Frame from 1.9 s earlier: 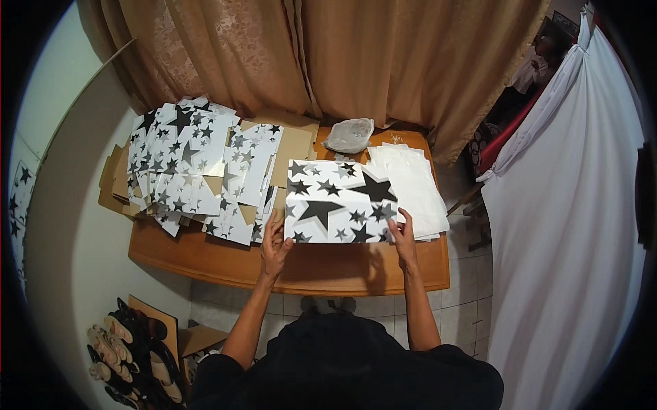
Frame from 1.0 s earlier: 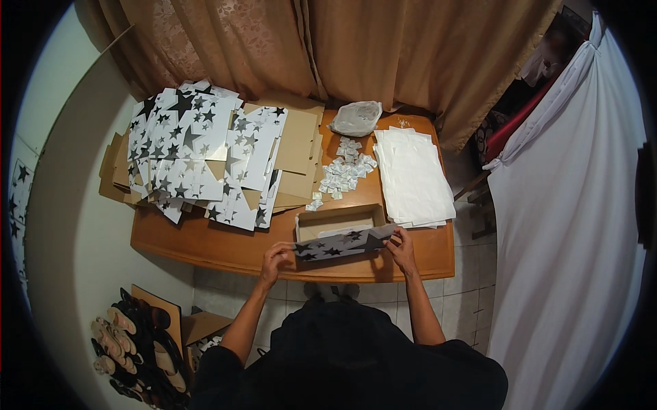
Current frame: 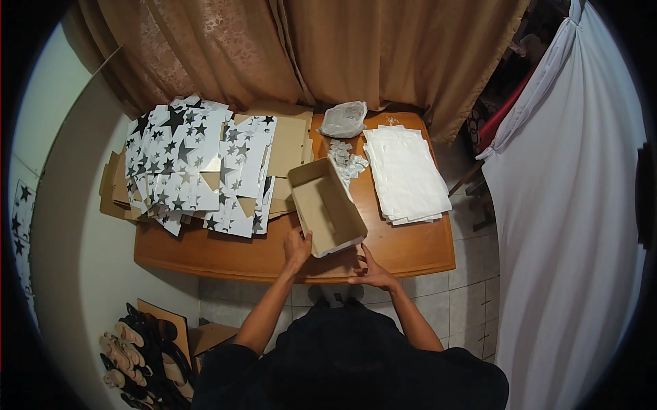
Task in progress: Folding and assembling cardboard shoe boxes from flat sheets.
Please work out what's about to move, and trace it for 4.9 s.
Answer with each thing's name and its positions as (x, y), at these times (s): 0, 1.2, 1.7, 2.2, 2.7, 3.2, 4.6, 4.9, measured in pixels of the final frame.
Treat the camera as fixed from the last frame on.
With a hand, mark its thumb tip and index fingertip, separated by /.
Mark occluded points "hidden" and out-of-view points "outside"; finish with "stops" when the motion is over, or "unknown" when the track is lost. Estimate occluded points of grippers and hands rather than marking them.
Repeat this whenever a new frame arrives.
star-patterned shoe box: (327, 209) (329, 241) (328, 229) (323, 225) (324, 222) (322, 220) (321, 210) (321, 210)
left hand: (311, 232)/(308, 232) (281, 248)/(283, 225) (292, 216)/(289, 217) (285, 244)/(280, 238) (292, 259)/(286, 242) (290, 256)/(283, 240) (391, 205)/(377, 198) (386, 203)/(378, 195)
right hand: (350, 276)/(359, 247) (370, 233)/(368, 220) (361, 212)/(376, 202) (366, 234)/(369, 225) (358, 250)/(367, 225) (354, 247)/(365, 226) (417, 204)/(427, 193) (414, 202)/(424, 192)

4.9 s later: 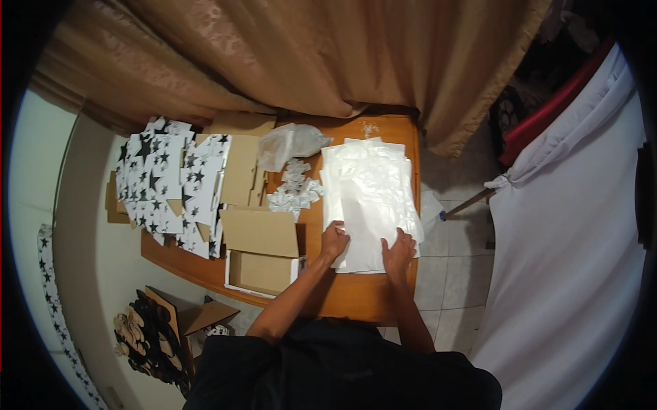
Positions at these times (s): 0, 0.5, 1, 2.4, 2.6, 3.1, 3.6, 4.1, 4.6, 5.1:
white tissue paper sheet: (370, 207) (342, 209) (250, 248) (264, 259) (268, 268) (279, 269) (279, 270) (279, 270) (282, 269) (249, 279)
left hand: (349, 238)/(343, 226) (318, 243)/(312, 241) (211, 254)/(239, 240) (263, 277)/(262, 252) (265, 280)/(267, 254) (273, 282)/(280, 259) (267, 266)/(279, 254) (265, 267)/(276, 253) (271, 264)/(277, 249) (242, 260)/(241, 256)
right hand: (383, 242)/(401, 230) (372, 258)/(365, 267) (306, 269)/(315, 250) (288, 271)/(284, 252) (290, 278)/(288, 256) (301, 267)/(306, 257) (300, 268)/(301, 255) (302, 267)/(306, 254) (302, 268)/(305, 258) (306, 267)/(313, 258)

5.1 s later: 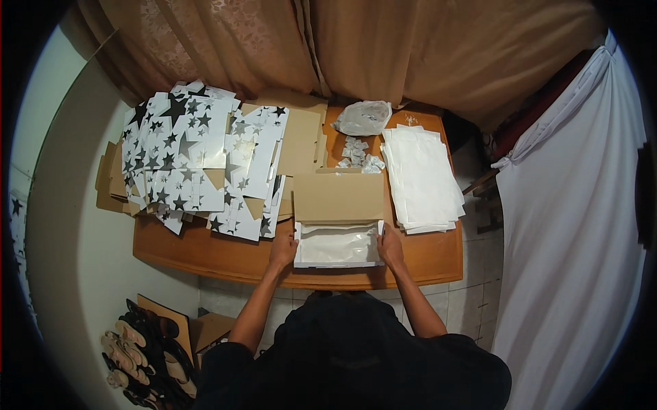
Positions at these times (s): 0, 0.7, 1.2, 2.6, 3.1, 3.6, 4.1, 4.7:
star-patterned shoe box: (339, 222) (303, 234) (305, 232) (305, 232) (305, 232) (314, 229) (359, 219) (355, 217)
small silica gel packet: hidden hidden (352, 189) (349, 208) (311, 244) (348, 238) stops
left hand: (298, 241)/(293, 238) (271, 264)/(267, 262) (348, 192)/(343, 188) (343, 211)/(344, 207) (308, 250)/(304, 243) (282, 259)/(276, 250) (317, 240)/(313, 227) (312, 231)/(304, 221)
right hand: (378, 234)/(381, 226) (347, 234)/(351, 220) (370, 203)/(374, 196) (350, 210)/(349, 209) (320, 247)/(319, 241) (360, 239)/(363, 227) (398, 242)/(405, 231) (391, 233)/(401, 224)

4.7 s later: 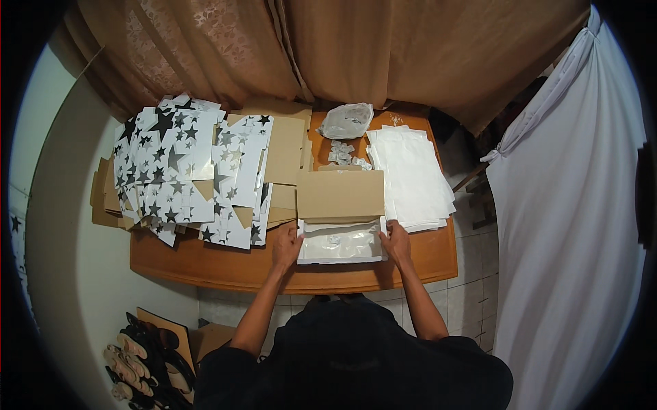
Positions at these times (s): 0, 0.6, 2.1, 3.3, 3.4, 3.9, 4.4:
star-patterned shoe box: (342, 220) (340, 223) (342, 238) stops
left hand: (300, 237)/(292, 228) (301, 191)/(294, 174) (329, 260)/(334, 254) (333, 266)/(334, 260) stops
right hand: (380, 234)/(389, 224) (380, 192)/(391, 174) (357, 262)/(356, 255) (348, 270)/(343, 261) stops

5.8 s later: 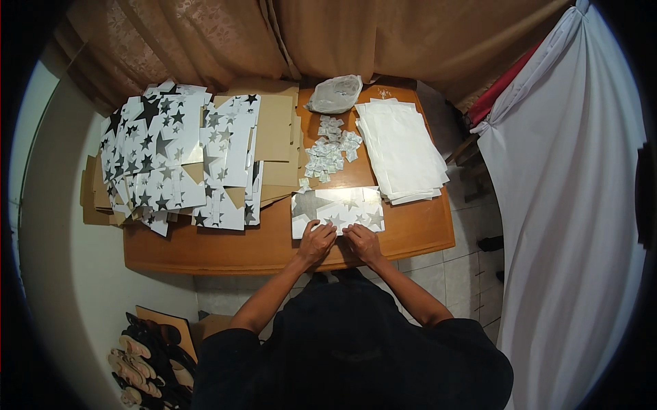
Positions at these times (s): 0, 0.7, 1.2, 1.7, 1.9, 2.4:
star-patterned shoe box: (338, 212) (330, 214) (327, 233) (227, 250) (145, 250) hidden
left hand: (335, 239)/(335, 233) (373, 254)/(353, 239) (360, 257)/(321, 261) (278, 282)/(235, 304) (201, 292)/(156, 316) unknown
right hand: (346, 237)/(345, 232) (371, 196)/(371, 185) (362, 224)/(350, 204) (284, 224)/(261, 198) (206, 219)/(180, 184) unknown

